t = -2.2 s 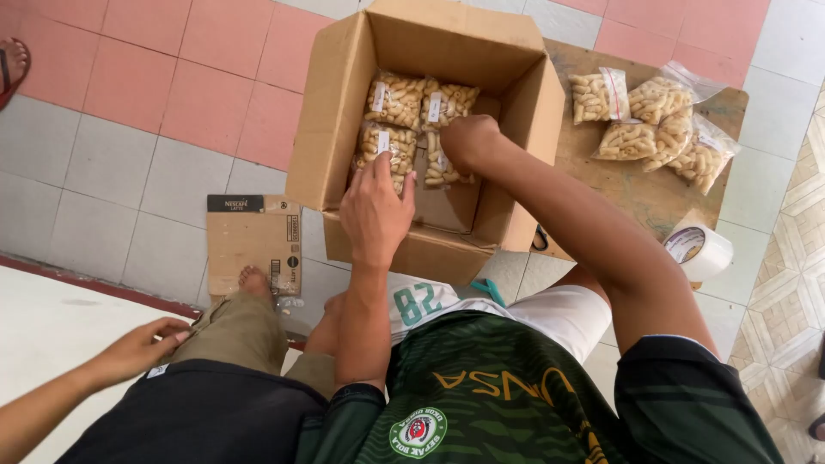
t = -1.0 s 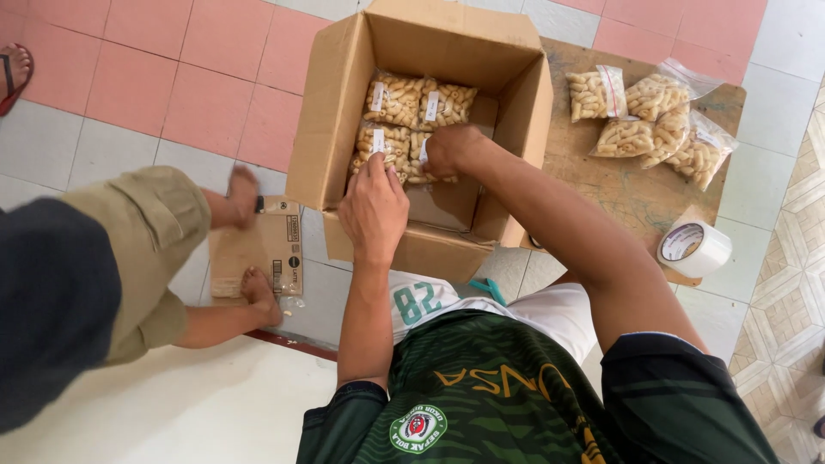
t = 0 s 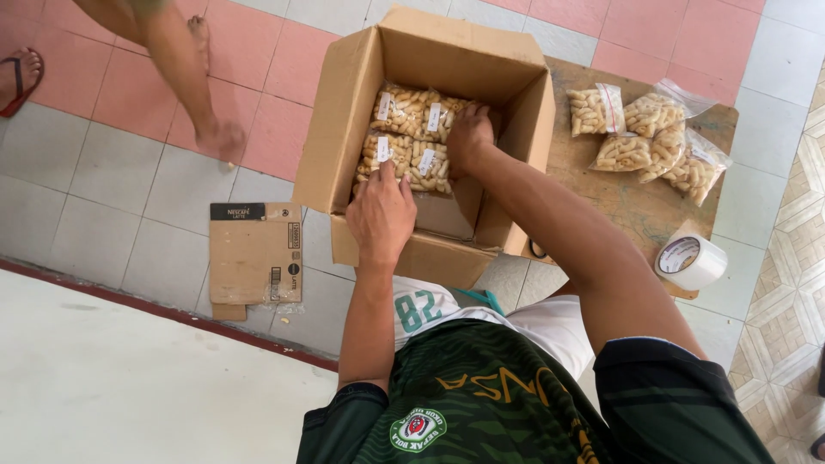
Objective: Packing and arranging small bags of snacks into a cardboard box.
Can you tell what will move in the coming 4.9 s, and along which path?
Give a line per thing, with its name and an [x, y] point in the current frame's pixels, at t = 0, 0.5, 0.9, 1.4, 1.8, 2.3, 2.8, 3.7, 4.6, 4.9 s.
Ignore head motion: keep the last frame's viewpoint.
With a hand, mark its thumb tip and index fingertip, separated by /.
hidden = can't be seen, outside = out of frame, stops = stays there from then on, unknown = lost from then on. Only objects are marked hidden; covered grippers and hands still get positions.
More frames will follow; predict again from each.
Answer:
clear zip bag of snacks with white label: [657, 111] [657, 111] [657, 111] [657, 111] [657, 111] [652, 111] [728, 89] [479, 192] [471, 188] [462, 184]
left hand: [405, 181]/[392, 168] [403, 183]/[392, 173] [396, 178]/[391, 174] [402, 181]/[391, 171] [401, 183]/[390, 168] [399, 184]/[389, 171] [403, 180]/[396, 158] [473, 192]/[460, 152] [480, 207]/[456, 168] [475, 202]/[450, 170]
right hand: [453, 169]/[466, 131] [453, 142]/[459, 144] [479, 113]/[487, 123] [691, 195]/[692, 194] [735, 144]/[746, 142] [679, 103]/[676, 106] [777, 85]/[756, 80] [506, 177]/[509, 156] [498, 160]/[507, 161] [514, 152]/[525, 142]

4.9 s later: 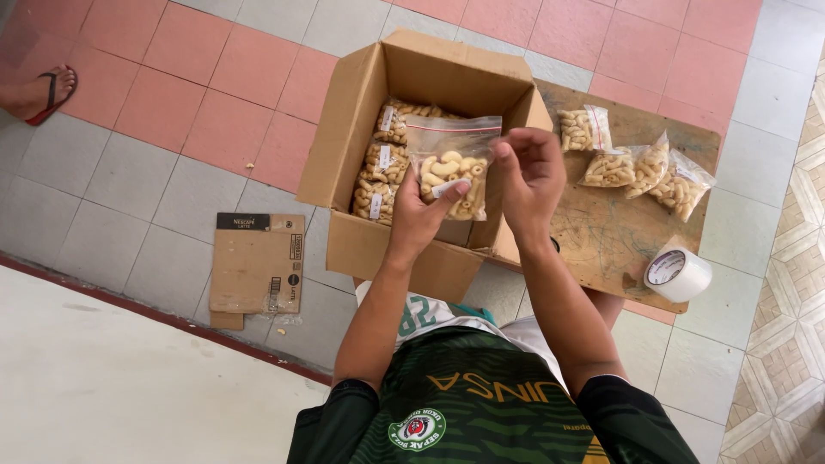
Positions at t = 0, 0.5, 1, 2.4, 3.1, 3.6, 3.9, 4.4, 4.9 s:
clear zip bag of snacks with white label: [454, 171] [459, 195] [444, 183] [469, 150] [441, 160] [445, 159] [468, 125] [427, 214] [429, 216]
left hand: [466, 189]/[444, 162] [477, 209]/[460, 175] [426, 163]/[402, 145] [412, 178]/[394, 148] [409, 185]/[394, 160] [381, 171]/[374, 148] [351, 171]/[355, 146] [343, 173]/[347, 149] [349, 169]/[353, 147]
right hand: [501, 140]/[511, 132] [447, 188]/[443, 155] [438, 212]/[464, 150] [466, 165]/[492, 138] [453, 163]/[457, 132] [453, 162]/[465, 134] [479, 124]/[489, 104] [422, 209]/[426, 198] [426, 195]/[431, 194]

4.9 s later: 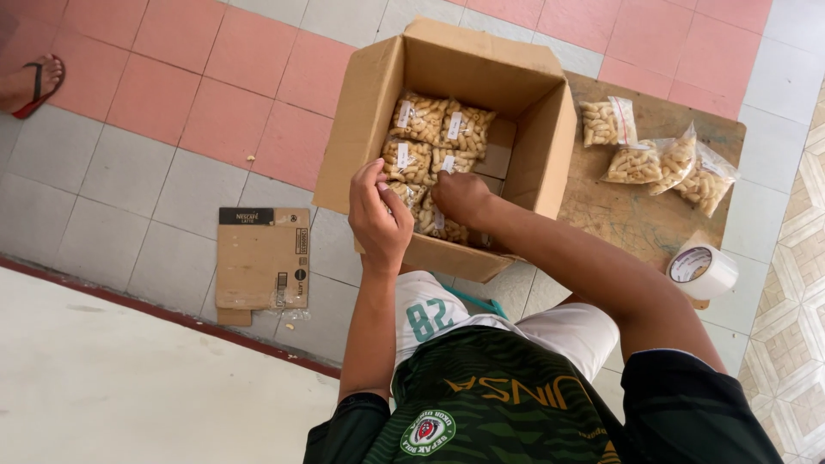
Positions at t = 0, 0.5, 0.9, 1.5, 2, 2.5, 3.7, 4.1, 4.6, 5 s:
clear zip bag of snacks with white label: [706, 180] [706, 180] [706, 180] [706, 180] [704, 177] [747, 191] [559, 196] [537, 194] [528, 198] [532, 205]
left hand: [377, 185]/[382, 162] [383, 183]/[388, 161] [392, 184]/[398, 170] [541, 218]/[543, 196] [580, 229]/[579, 210] [579, 231]/[577, 212] [523, 176]/[546, 172] [517, 181]/[522, 169] [522, 188]/[521, 180] [526, 185]/[516, 168]
right hand: [444, 198]/[448, 197] [464, 236]/[471, 229] [498, 198]/[501, 198] [751, 226]/[757, 223] [678, 206]/[713, 158] [728, 218]/[754, 187] [577, 182]/[615, 138] [578, 174]/[599, 143] [550, 187]/[593, 140] [515, 233]/[522, 208]

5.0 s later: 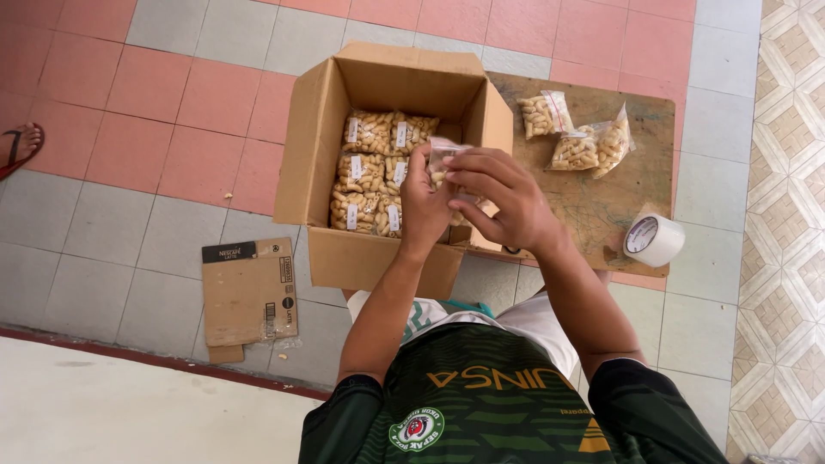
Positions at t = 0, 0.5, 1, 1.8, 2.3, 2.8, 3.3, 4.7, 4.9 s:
clear zip bag of snacks with white label: [458, 178] [438, 163] [462, 107] [442, 134] [442, 140] [439, 141] [437, 144] [444, 128] [444, 128]
left hand: [456, 163]/[447, 151] [413, 123]/[391, 98] [442, 112]/[417, 80] [378, 158]/[353, 147] [380, 176]/[364, 164] [376, 188]/[361, 176] [384, 176]/[370, 149] [404, 190]/[402, 121] [394, 175]/[403, 121]
right hand: [442, 204]/[444, 179] [429, 209]/[455, 133] [462, 130]/[491, 55] [436, 128]/[441, 125] [439, 135]/[442, 121] [450, 148]/[448, 136] [448, 146]/[429, 120] [492, 105]/[493, 111] [622, 102]/[633, 102]

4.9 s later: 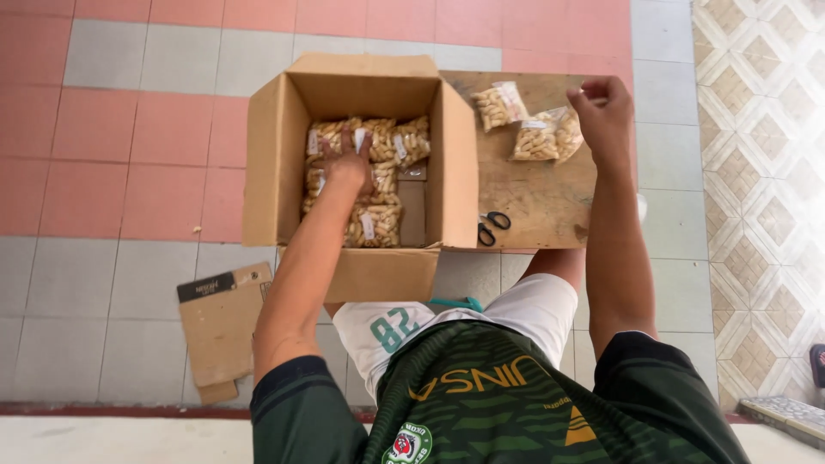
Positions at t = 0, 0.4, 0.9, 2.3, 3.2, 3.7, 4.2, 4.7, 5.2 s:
clear zip bag of snacks with white label: [569, 133] [578, 117] [600, 110] [470, 140] [506, 146] [495, 159] [500, 161] [500, 143] [496, 143]
left hand: [365, 189]/[366, 134] [472, 189]/[480, 159] [458, 199]/[443, 194] [450, 128]/[466, 134] [458, 141]/[466, 111] [471, 149]/[459, 144] [491, 160]/[477, 155] [497, 173]/[490, 151] [493, 165]/[487, 146]
right hand: [573, 90]/[584, 88] [556, 128]/[588, 133] [586, 128]/[607, 125] [513, 156]/[531, 131] [522, 156]/[503, 152] [500, 163]/[471, 164] [506, 159]/[515, 149] [519, 133]/[517, 138] [527, 130]/[525, 126]

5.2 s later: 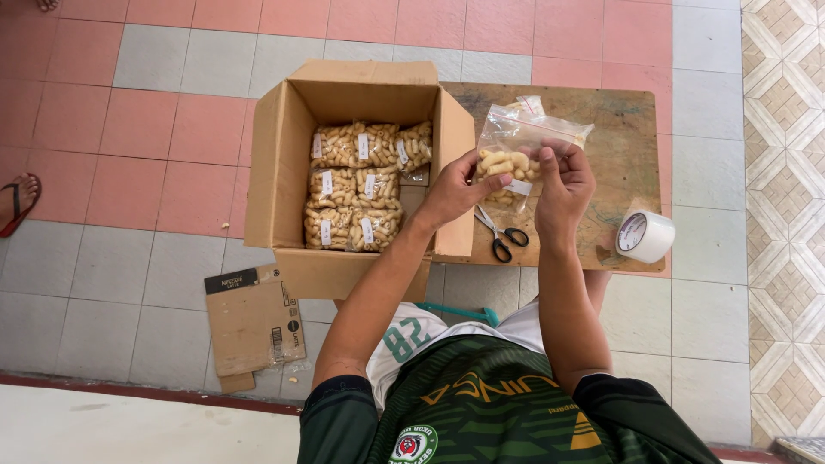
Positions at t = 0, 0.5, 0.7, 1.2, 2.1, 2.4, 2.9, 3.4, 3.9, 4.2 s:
clear zip bag of snacks with white label: [514, 157] [515, 157] [514, 158] [514, 159] [512, 158] [510, 164] [514, 173] stops
left hand: [509, 180]/[504, 160] [511, 180]/[505, 162] [510, 179]/[503, 163] [511, 178]/[504, 163] [509, 176]/[502, 160] [513, 182]/[505, 168] [516, 192]/[513, 178] [518, 194]/[516, 181] stops
right hand: [547, 147]/[545, 142] [548, 149]/[549, 142] [545, 148]/[546, 143] [545, 150]/[546, 144] [529, 153]/[548, 142] [518, 163]/[539, 140] [516, 165]/[542, 138] [522, 164]/[551, 134] [509, 171]/[538, 144] [514, 168]/[546, 140]

